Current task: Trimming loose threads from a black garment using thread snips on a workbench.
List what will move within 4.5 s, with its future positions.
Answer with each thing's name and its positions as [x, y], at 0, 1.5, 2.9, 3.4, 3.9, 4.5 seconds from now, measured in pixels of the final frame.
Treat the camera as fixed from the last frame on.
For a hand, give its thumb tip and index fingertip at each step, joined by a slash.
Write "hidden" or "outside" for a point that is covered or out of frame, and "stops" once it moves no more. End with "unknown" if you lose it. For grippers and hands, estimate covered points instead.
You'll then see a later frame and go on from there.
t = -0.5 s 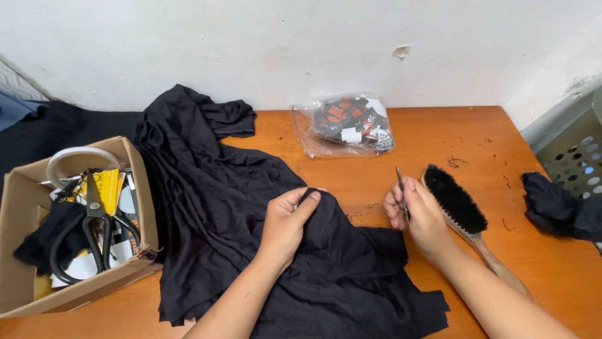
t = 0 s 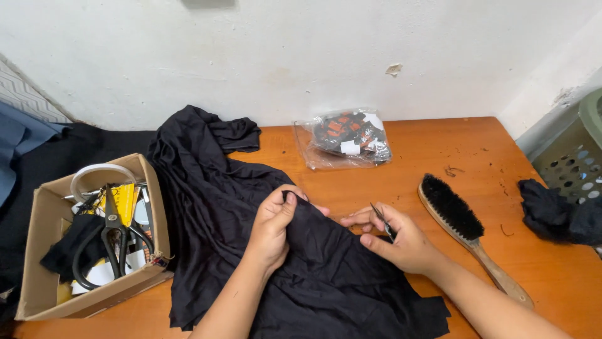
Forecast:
black garment: [235, 235] [274, 266] [253, 253] [238, 301] [236, 289] [220, 294]
thread snips: [384, 223] [416, 202] [427, 188] [471, 305] outside outside
left hand: [296, 188]/[306, 197] [310, 225]/[310, 214] outside unknown
right hand: [359, 234]/[383, 235] [390, 208]/[410, 212] [400, 185]/[418, 197] [432, 302]/[454, 319] outside outside

